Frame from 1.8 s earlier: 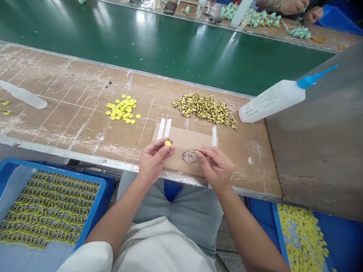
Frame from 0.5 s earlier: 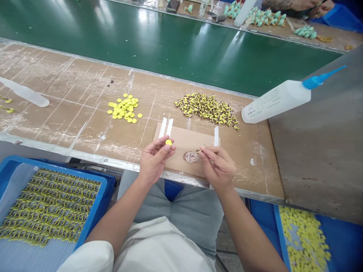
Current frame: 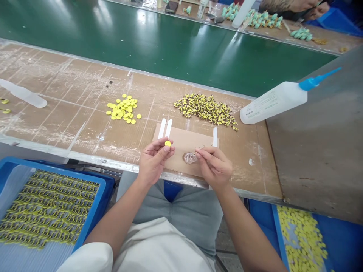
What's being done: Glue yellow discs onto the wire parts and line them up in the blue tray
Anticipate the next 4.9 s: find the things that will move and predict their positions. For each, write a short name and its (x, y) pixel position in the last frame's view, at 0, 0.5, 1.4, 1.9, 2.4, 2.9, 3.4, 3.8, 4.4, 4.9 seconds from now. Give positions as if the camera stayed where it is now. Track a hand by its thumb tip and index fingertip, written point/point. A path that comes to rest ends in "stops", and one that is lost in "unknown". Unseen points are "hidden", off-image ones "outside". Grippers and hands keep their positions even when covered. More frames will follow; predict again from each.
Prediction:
yellow disc: (168, 144) (171, 148) (184, 165) (184, 165) (184, 166) (184, 167) (185, 169) (189, 168) (192, 166) (191, 165)
yellow and brown wire part: (196, 153) (208, 154) (192, 166) (190, 166) (189, 167) (189, 167) (190, 169) (192, 168) (196, 167) (195, 165)
left hand: (170, 147)/(166, 139) (173, 152)/(170, 144) (184, 169)/(183, 159) (184, 169)/(184, 158) (184, 171)/(183, 160) (186, 172)/(184, 162) (187, 176)/(187, 164) (187, 175)/(195, 162) (188, 178)/(201, 162) (186, 179)/(198, 161)
right hand: (199, 155)/(196, 150) (212, 154)/(211, 150) (199, 167)/(201, 163) (197, 168)/(198, 164) (195, 169)/(197, 166) (195, 170)/(196, 168) (195, 172)/(196, 173) (196, 172)/(200, 171) (200, 170)/(202, 169) (199, 169)/(200, 168)

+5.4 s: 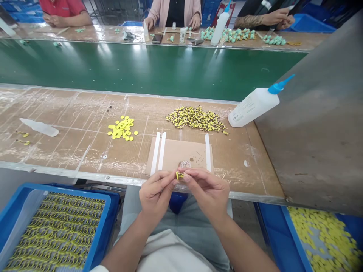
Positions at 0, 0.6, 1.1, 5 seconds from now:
left hand: (175, 182)/(179, 173) (176, 184)/(183, 175) (174, 183)/(173, 171) (127, 123)/(125, 116)

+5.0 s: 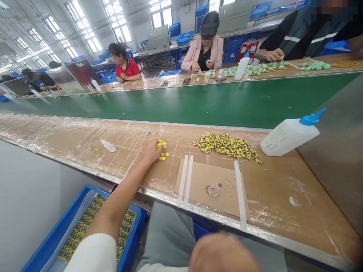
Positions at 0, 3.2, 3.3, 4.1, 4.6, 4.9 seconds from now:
yellow disc: hidden (203, 237) (201, 230) (200, 218) (199, 212) (191, 184)
yellow and brown wire part: hidden (252, 157) (250, 158) (234, 166) (232, 169) (225, 176)
left hand: (161, 145)/(160, 140) (201, 246)/(198, 232) (199, 236)/(196, 223) unknown

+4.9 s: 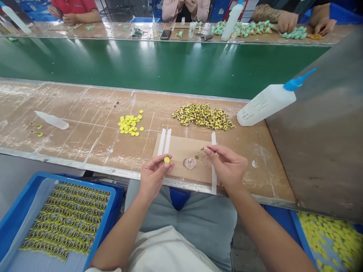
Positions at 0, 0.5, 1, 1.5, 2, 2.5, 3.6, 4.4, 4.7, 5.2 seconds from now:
yellow disc: (167, 160) (171, 156) (170, 156) (169, 155) (169, 155) (167, 158) (179, 172) stops
yellow and brown wire part: (202, 149) (193, 158) (191, 158) (196, 156) (192, 158) (200, 159) (183, 172) stops
left hand: (170, 164)/(166, 156) (173, 161)/(171, 152) (171, 159)/(170, 151) (170, 159)/(169, 151) (170, 158)/(169, 150) (169, 161)/(167, 154) (178, 174)/(179, 166) stops
right hand: (207, 150)/(209, 146) (198, 158)/(195, 156) (196, 160)/(193, 158) (201, 158)/(198, 155) (197, 161)/(192, 157) (204, 158)/(204, 154) (189, 173)/(189, 169) stops

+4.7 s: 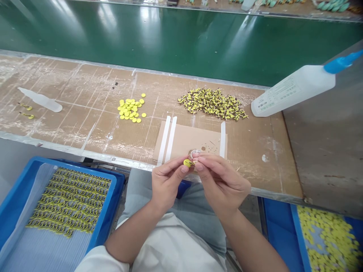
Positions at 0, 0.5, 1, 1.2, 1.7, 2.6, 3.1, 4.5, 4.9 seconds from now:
yellow disc: (187, 163) (187, 163) (188, 164) (188, 164) (187, 166) (189, 169) stops
left hand: (187, 166)/(187, 157) (188, 167)/(186, 158) (189, 167)/(186, 157) (189, 167)/(186, 158) (190, 170)/(186, 160) (189, 175)/(186, 163) (190, 176)/(187, 164) (189, 176)/(185, 172) (192, 177)/(188, 169)

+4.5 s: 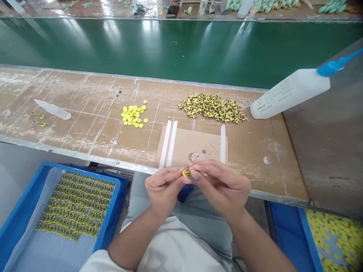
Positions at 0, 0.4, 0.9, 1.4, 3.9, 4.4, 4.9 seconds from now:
yellow disc: (185, 174) (188, 173) (189, 170) (188, 172) (83, 244) (80, 241) hidden
yellow and brown wire part: (188, 173) (192, 173) (193, 169) (191, 170) (80, 246) (78, 242) hidden
left hand: (189, 178)/(185, 174) (192, 179)/(187, 171) (193, 178)/(189, 166) (190, 177)/(188, 169) (77, 245)/(78, 248) (73, 243)/(74, 248) (101, 170)/(100, 168)
right hand: (194, 173)/(194, 170) (196, 170)/(197, 167) (198, 166)/(199, 164) (196, 167)/(198, 164) unknown

